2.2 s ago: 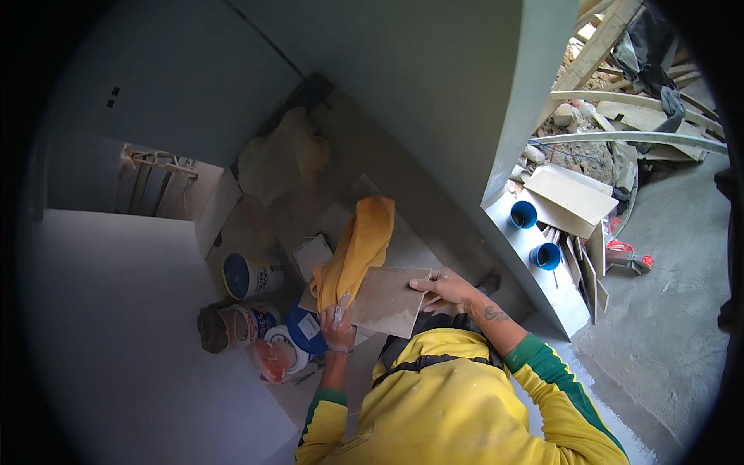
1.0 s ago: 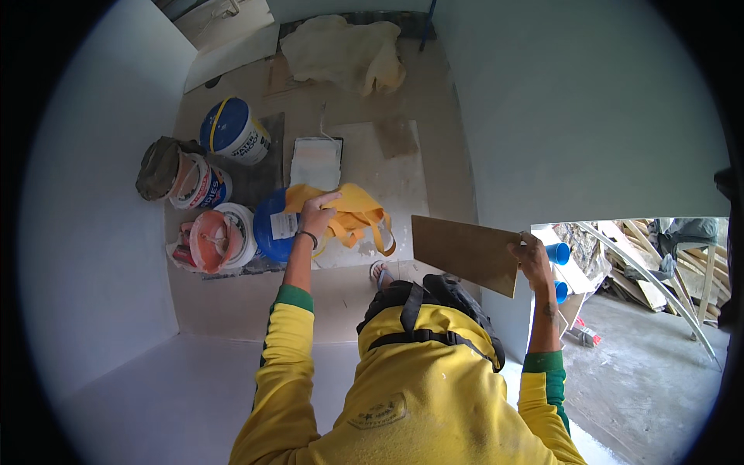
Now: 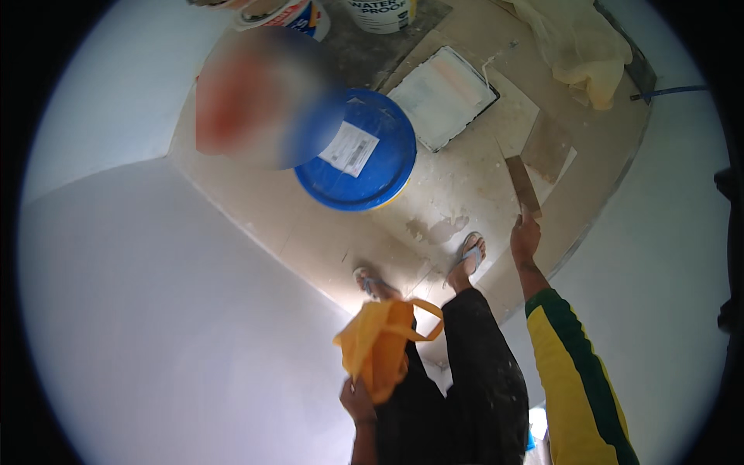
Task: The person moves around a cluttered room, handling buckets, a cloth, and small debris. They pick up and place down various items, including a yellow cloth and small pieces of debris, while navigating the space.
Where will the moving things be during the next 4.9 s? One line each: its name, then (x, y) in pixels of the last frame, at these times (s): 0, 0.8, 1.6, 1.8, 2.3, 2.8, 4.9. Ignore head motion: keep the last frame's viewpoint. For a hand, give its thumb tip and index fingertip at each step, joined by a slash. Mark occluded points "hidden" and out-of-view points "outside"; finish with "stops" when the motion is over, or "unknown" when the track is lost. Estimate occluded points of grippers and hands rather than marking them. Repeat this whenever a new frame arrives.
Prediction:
yellow cloth bag: (379, 343) (362, 348) (580, 170) (614, 71) (606, 49) hidden (194, 1)
wooden plastering float: (522, 186) (539, 314) (613, 271) (649, 250) (675, 138) (667, 51) hidden
left hand: (355, 375)/(358, 372) (369, 368)/(361, 339) (576, 204)/(561, 172) (604, 82)/(589, 61) (603, 43)/(591, 49) unknown
right hand: (522, 217)/(525, 211) (568, 329)/(567, 326) (636, 292)/(632, 290) (668, 271)/(664, 267) (686, 190)/(683, 193) unknown

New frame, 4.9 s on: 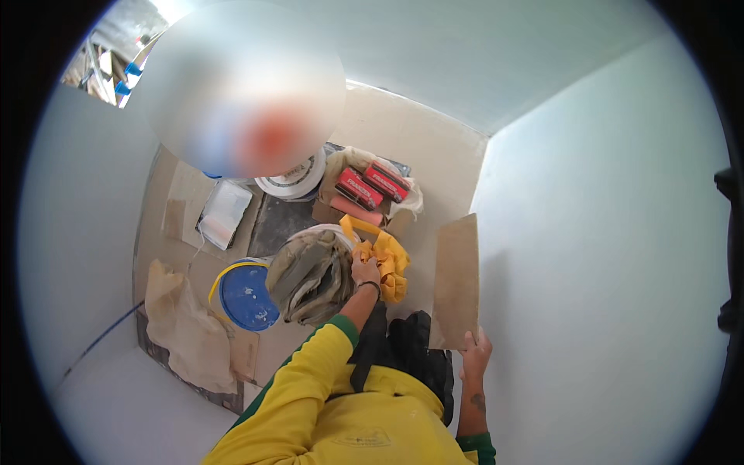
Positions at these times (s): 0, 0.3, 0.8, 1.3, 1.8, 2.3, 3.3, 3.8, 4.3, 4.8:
yellow cloth bag: (382, 258) (358, 206) (333, 194) (331, 199) (328, 205) (328, 205) hidden hidden hidden hidden
wooden plastering float: (456, 282) (438, 213) (442, 207) (366, 179) (359, 185) (355, 181) (353, 199) hidden hidden hidden
left hand: (373, 261)/(361, 252) (349, 213)/(337, 213) (330, 191)/(326, 188) (319, 206)/(315, 206) (355, 202)/(332, 196) (347, 210)/(335, 205) (351, 409)/(349, 406) (376, 427)/(376, 423) (352, 460)/(352, 459) outside
right hand: (467, 336)/(467, 327) (468, 271)/(466, 264) (472, 239)/(474, 243) (414, 215)/(408, 207) (395, 220)/(393, 205) (376, 211)/(370, 192) (443, 293)/(445, 290) (332, 360)/(333, 357) (247, 404)/(250, 402) outside

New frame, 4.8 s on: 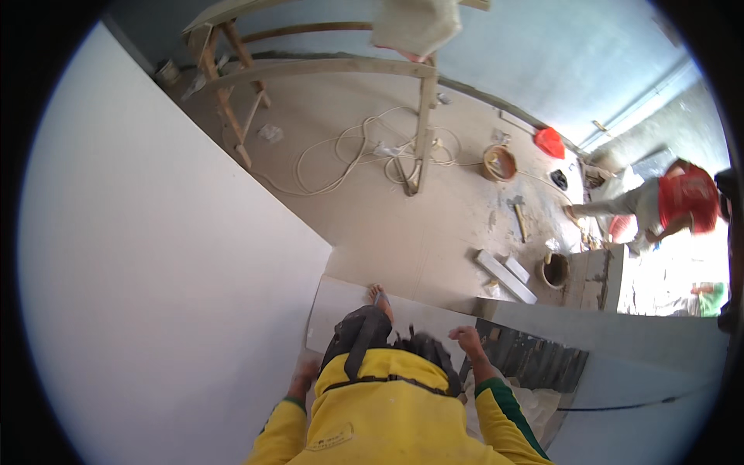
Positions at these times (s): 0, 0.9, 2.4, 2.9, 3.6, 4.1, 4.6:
dark red sandpaper roll: hidden (180, 247) (180, 247) (180, 247) (182, 254) (140, 352) (135, 369)
left hand: (325, 367)/(320, 361) (384, 262)/(384, 264) (245, 209)/(253, 210) (171, 310)/(181, 309) (159, 298)/(164, 296) (156, 384)/(161, 384) (159, 396)/(160, 393)
right hand: (459, 335)/(452, 334) (368, 138)/(368, 143) (163, 220)/(164, 220) (170, 253)/(167, 239) (178, 248)/(178, 248) (134, 348)/(133, 346) (136, 365)/(131, 367)

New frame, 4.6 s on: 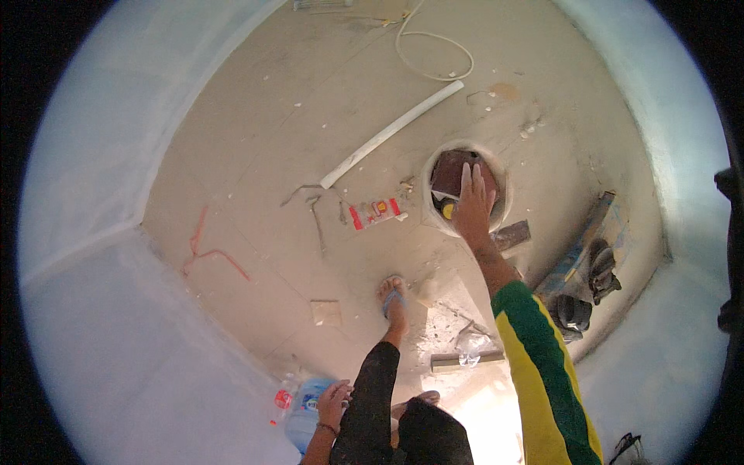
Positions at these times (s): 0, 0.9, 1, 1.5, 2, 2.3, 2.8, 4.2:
dark red sandpaper roll: (453, 176) (313, 269) stops
small bucket of supplies: (463, 187) (476, 204) (482, 202) (366, 243) (328, 259) (336, 251) stops
empty plaster-stained bucket: (463, 198) (463, 198) (463, 198) (463, 198) (463, 198) (463, 198) (457, 189) (259, 251)
small shiny packet: (508, 282) (508, 282) (508, 282) (508, 282) (508, 282) (508, 282) (508, 282) (330, 263)
small wooden block: (509, 253) (509, 253) (509, 253) (509, 253) (509, 253) (509, 252) (509, 250) (326, 250)
left hand: (345, 386)/(350, 386) (428, 258)/(416, 231) (440, 286)/(424, 246) (351, 283)/(351, 284) (324, 292)/(322, 290) (393, 298)/(385, 282) (418, 210)/(411, 209) (200, 314)/(192, 301)
right hand: (462, 199)/(469, 166) (500, 198)/(496, 202) (493, 221)/(486, 220) (414, 321)/(415, 295) (491, 296)/(492, 298) (499, 235)/(514, 246) (497, 250)/(518, 244) (322, 275)/(340, 255)

